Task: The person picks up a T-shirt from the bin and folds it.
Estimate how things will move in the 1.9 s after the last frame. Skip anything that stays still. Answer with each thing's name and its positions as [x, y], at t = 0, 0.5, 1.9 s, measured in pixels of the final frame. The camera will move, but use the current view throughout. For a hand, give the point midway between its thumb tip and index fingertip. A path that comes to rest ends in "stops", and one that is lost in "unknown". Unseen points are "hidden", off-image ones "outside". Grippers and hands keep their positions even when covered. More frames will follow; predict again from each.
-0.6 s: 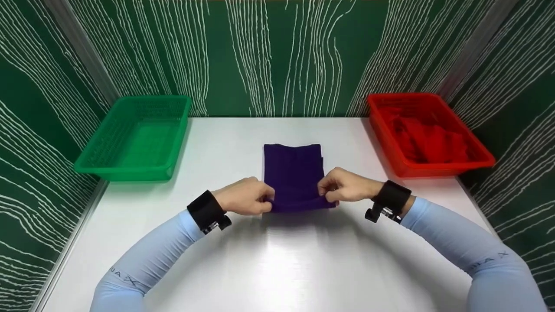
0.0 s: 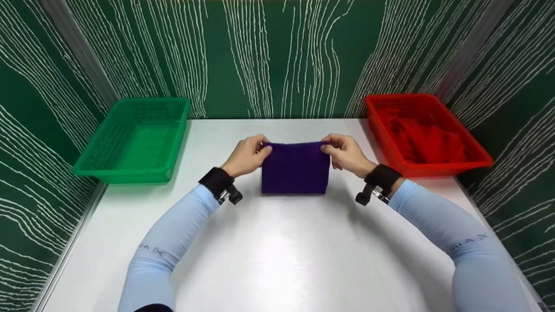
left hand: [282, 147] [281, 135] unknown
right hand: [332, 148] [325, 137] unknown

